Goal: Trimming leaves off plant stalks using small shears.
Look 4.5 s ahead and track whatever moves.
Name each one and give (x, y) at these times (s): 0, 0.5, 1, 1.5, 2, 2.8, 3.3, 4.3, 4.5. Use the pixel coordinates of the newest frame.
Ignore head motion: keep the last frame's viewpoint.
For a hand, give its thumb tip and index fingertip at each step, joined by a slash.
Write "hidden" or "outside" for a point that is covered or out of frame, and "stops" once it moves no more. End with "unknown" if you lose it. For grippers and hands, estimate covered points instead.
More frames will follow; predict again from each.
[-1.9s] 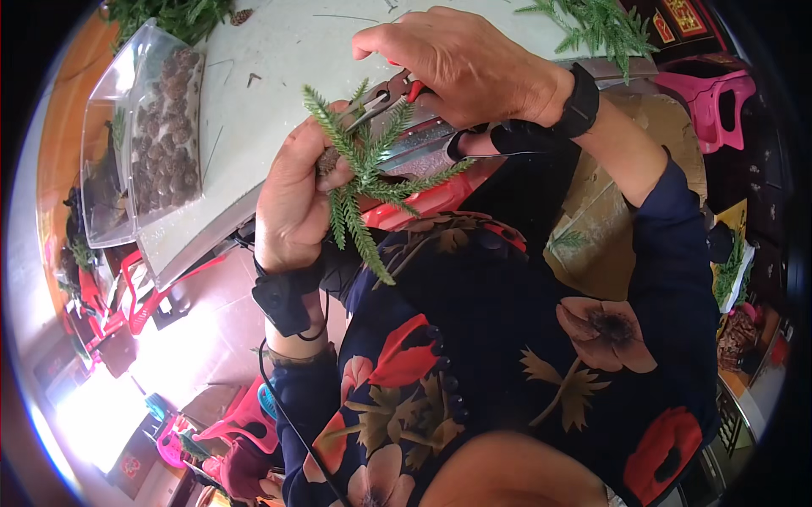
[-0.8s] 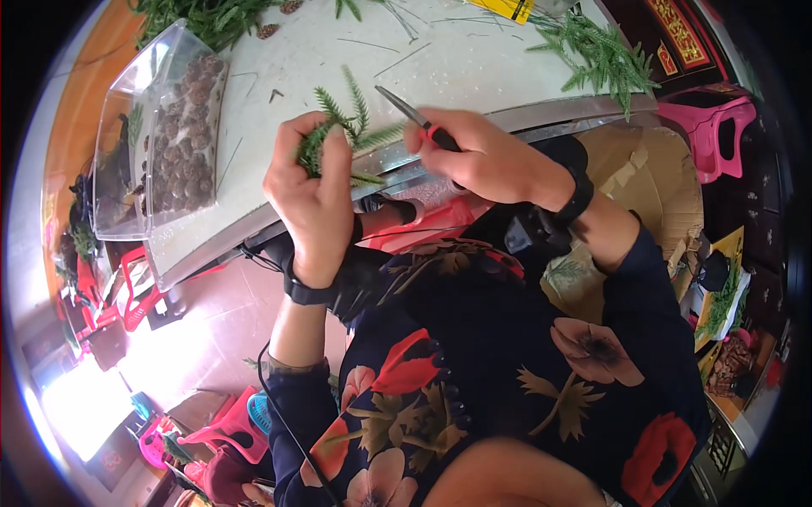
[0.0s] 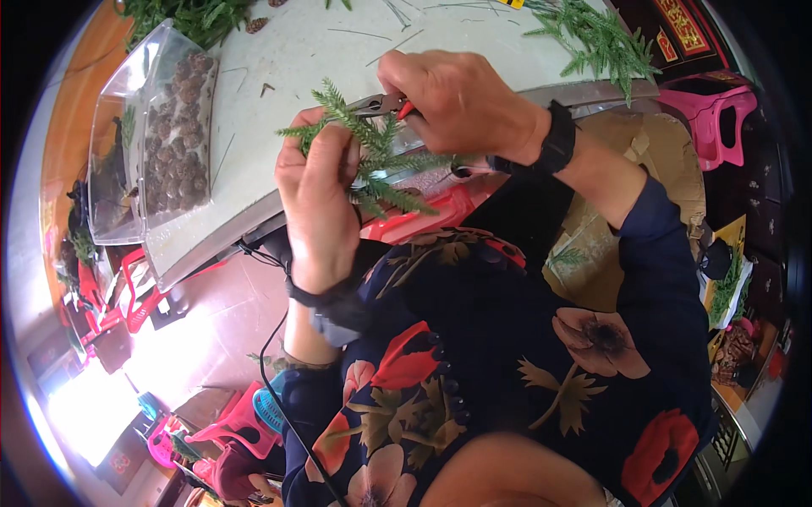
red-and-black needle-nose pliers: (393, 104) (386, 142) (390, 92) (385, 95) (384, 100) (413, 77) (398, 114) (370, 113) (367, 105)
green pine sprig with cone: (360, 150) (307, 118) (298, 128) (352, 169) (336, 127) (316, 109) (363, 131) (305, 113) (306, 112)
left hand: (341, 128)/(344, 113) (338, 124)/(331, 108) (287, 121)/(283, 111) (314, 132)/(331, 131) (327, 110)/(319, 99) (316, 102)/(310, 90) (353, 104)/(352, 91) (294, 95)/(287, 99) (296, 93)/(289, 98)
right hand: (408, 102)/(397, 84) (394, 199)/(387, 201) (415, 115)/(393, 97) (399, 74)/(392, 57) (402, 122)/(396, 95) (409, 131)/(396, 126) (425, 175)/(402, 168) (400, 153)/(408, 129) (397, 144)/(405, 117)

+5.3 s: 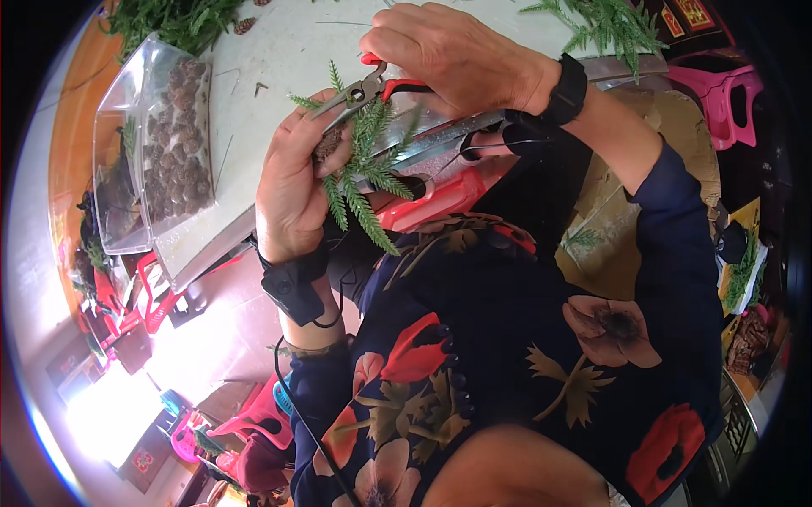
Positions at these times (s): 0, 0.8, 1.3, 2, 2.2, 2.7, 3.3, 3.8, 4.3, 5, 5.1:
red-and-black needle-nose pliers: (368, 89) (358, 74) (367, 86) (344, 62) (350, 41) (364, 42) outside (372, 66) (364, 68) (373, 73) (396, 46)
green pine sprig with cone: (353, 155) (341, 111) (351, 146) (345, 97) (336, 79) (362, 67) (338, 82) (327, 96) (316, 106) (321, 94) (330, 77)
left hand: (322, 106)/(340, 96) (315, 76)/(317, 75) (333, 101)/(348, 83) (305, 66)/(305, 65) (311, 48)/(306, 47) (334, 48)/(337, 37) (313, 67)/(315, 56) (309, 76)/(302, 66) (305, 85)/(301, 76) (307, 109)/(307, 91) (288, 114)/(286, 87)
right hand: (395, 74)/(396, 48) (379, 121)/(372, 84) (385, 84)/(384, 39) (378, 114)/(373, 79) (398, 83)/(390, 54) (402, 99)/(405, 99) (461, 21)/outside (423, 95)/(421, 74) (422, 88)/(414, 64) (427, 91)/(425, 72) (447, 73)/(444, 56)

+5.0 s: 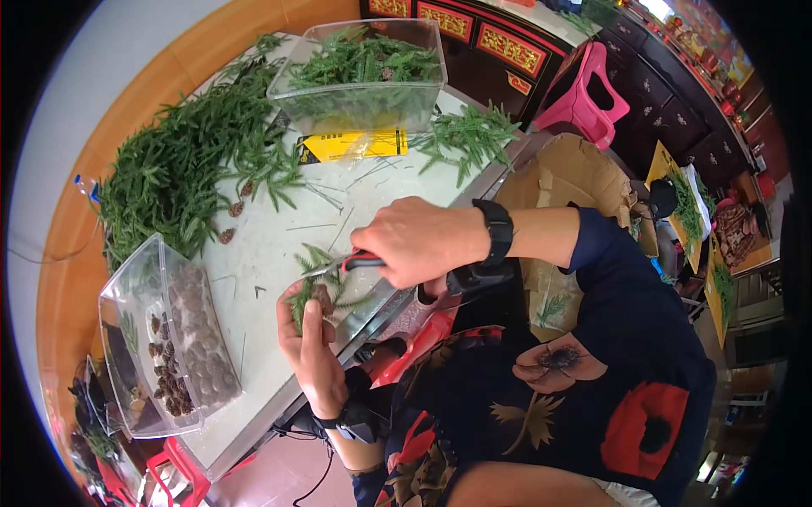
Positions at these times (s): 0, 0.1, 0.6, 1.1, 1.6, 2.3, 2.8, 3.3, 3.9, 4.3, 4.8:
red-and-black needle-nose pliers: (348, 262) (356, 239) (437, 57) (413, 175) (400, 174) stops
green pine sprig with cone: (318, 286) (320, 273) (375, 44) hidden hidden hidden hidden hidden hidden hidden hidden
left hand: (313, 299)/(305, 286) (306, 304)/(293, 285) (311, 305)/(306, 303) (320, 297)/(314, 298) (325, 301)/(321, 300) (280, 346)/(246, 349) (288, 327)/(248, 328) (283, 329)/(255, 332) (282, 331)/(256, 331) stops
right hand: (387, 263)/(380, 251) (394, 246)/(387, 235) (415, 53)/(424, 58) (418, 191)/(426, 169) (404, 191)/(408, 159) (388, 255)/(368, 238) (303, 266)/(279, 264) (248, 262)/(239, 272) (239, 199)/(229, 194) (299, 195)/(289, 186) (313, 229)/(306, 188)

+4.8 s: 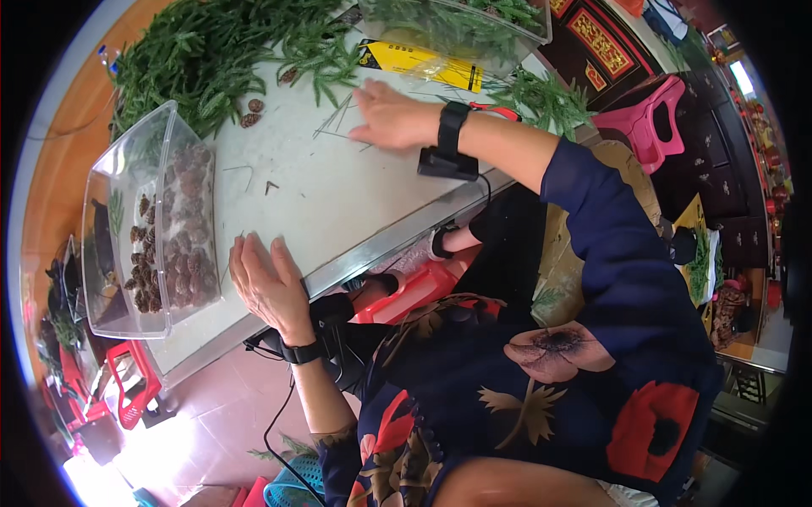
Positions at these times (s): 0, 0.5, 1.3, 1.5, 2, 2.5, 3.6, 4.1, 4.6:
clear plastic bin of green sprigs: (454, 28) (454, 28) (449, 14) (447, 8) outside stops
right hand: (346, 139)/(350, 95) (354, 159)/(362, 126) (483, 38)/(474, 34) (490, 36)/(474, 31) (486, 90)/(482, 71) (456, 133)/(458, 113) (347, 37)/(331, 37) (343, 29)/(340, 29) (335, 14)/(348, 15)

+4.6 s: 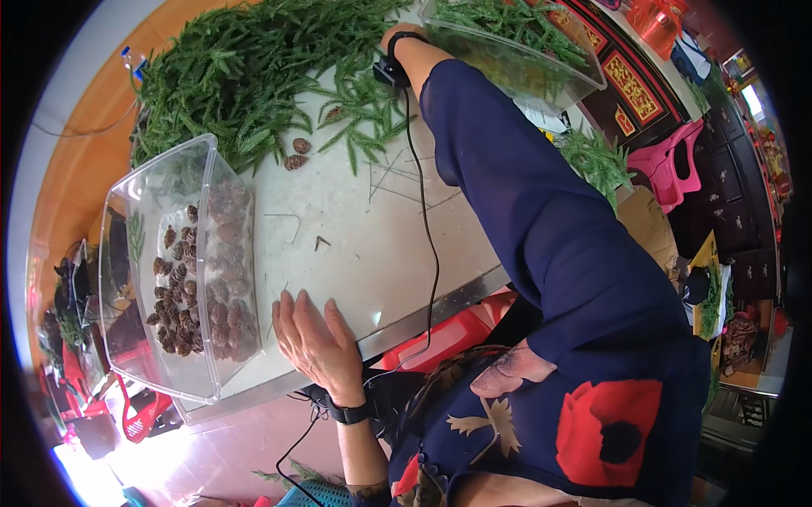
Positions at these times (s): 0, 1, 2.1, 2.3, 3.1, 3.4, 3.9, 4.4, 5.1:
small brown pine cone: (294, 162) (294, 162) (294, 162) (294, 162) (294, 162) (294, 162) (266, 155) (337, 159) (345, 170)
thin green wire: hidden hidden hidden hidden (428, 167) (423, 169) (430, 119) (381, 126) (370, 150)
right hand: (382, 41)/(394, 43) (405, 12)/(402, 23) outside outside/(293, 3) (454, 158)/(450, 159) (448, 159)/(449, 161) (436, 134)/(437, 131) (400, 121)/(399, 126) (395, 144)/(392, 147)

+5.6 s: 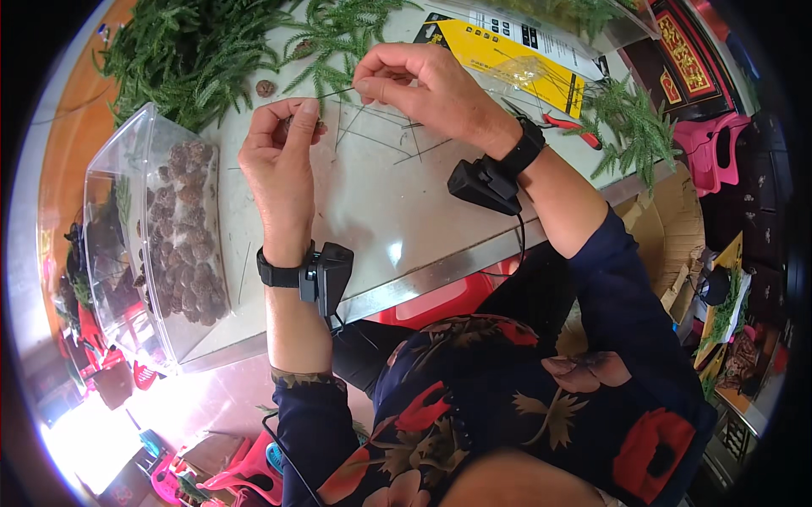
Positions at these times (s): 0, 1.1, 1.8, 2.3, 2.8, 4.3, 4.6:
small brown pine cone: (308, 123) (299, 127) (297, 106) (310, 100) (308, 102) (330, 102) (335, 103)
left hand: (311, 103)/(311, 106) (302, 106)/(304, 107) (312, 101)/(298, 90) (332, 111)/(303, 82) (332, 112)/(299, 83) (337, 115)/(321, 86) (324, 104)/(322, 81)
right hand: (365, 85)/(364, 87) (363, 86)/(363, 81) (366, 70)/(358, 70) (356, 94)/(348, 85) (358, 95)/(349, 86) (359, 99)/(355, 86) (360, 94)/(356, 82)

